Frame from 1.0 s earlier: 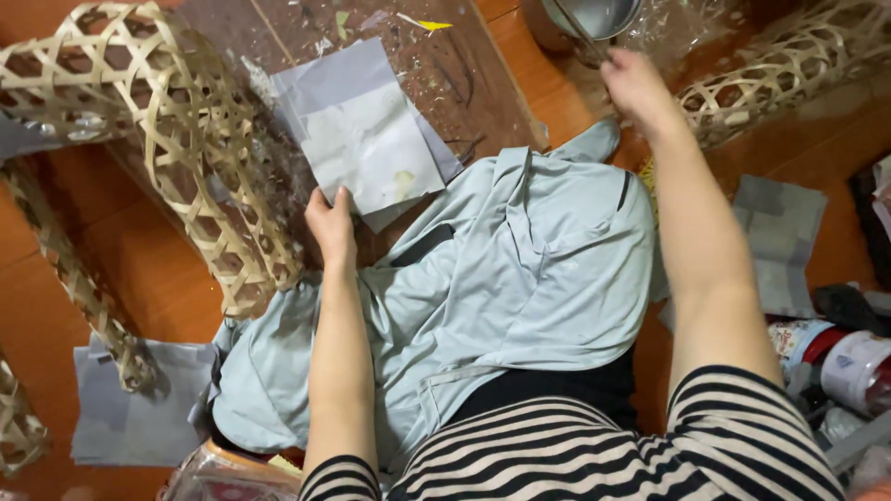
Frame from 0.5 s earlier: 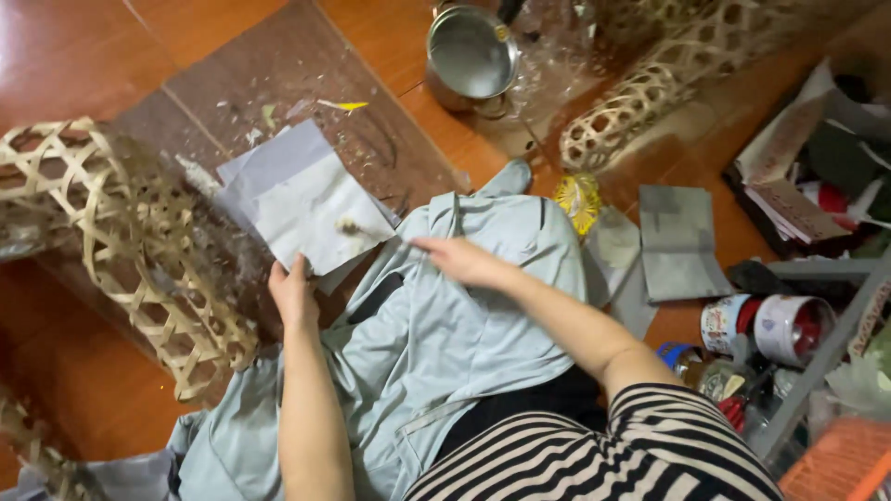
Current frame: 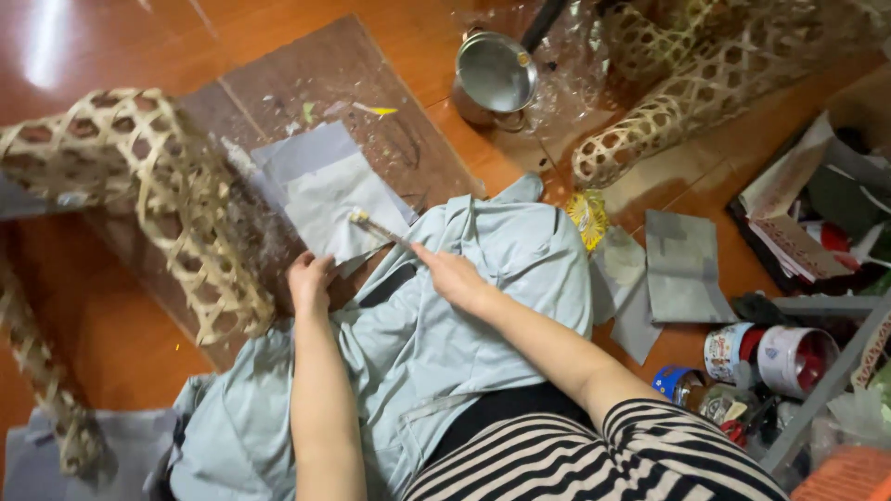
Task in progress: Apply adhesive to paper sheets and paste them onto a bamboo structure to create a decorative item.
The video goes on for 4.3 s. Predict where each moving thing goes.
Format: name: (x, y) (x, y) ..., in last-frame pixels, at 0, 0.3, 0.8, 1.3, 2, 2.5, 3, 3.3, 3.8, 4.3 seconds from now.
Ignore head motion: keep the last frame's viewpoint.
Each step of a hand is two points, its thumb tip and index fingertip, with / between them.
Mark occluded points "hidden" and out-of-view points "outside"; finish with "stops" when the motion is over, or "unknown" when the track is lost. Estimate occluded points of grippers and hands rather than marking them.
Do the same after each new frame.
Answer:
long-handled glue brush: (390, 235) (379, 227) (282, 181) (364, 272) (294, 179) (284, 183) (354, 200) (421, 210) (337, 230) (446, 120)
left hand: (329, 254)/(320, 247) (325, 245)/(320, 235) (319, 249)/(320, 239) (318, 234)/(323, 231) (305, 241)/(309, 240) (302, 242)/(308, 239) (301, 239)/(306, 236) (301, 239)/(307, 234) (302, 240)/(308, 238) (305, 235)/(313, 230)
right hand: (437, 271)/(413, 244) (431, 262)/(402, 238) (343, 210)/(309, 185) (407, 294)/(396, 283) (339, 198)/(326, 191) (331, 197)/(322, 193) (402, 209)/(402, 215) (458, 218)/(450, 217) (394, 258)/(366, 232) (488, 175)/(483, 164)

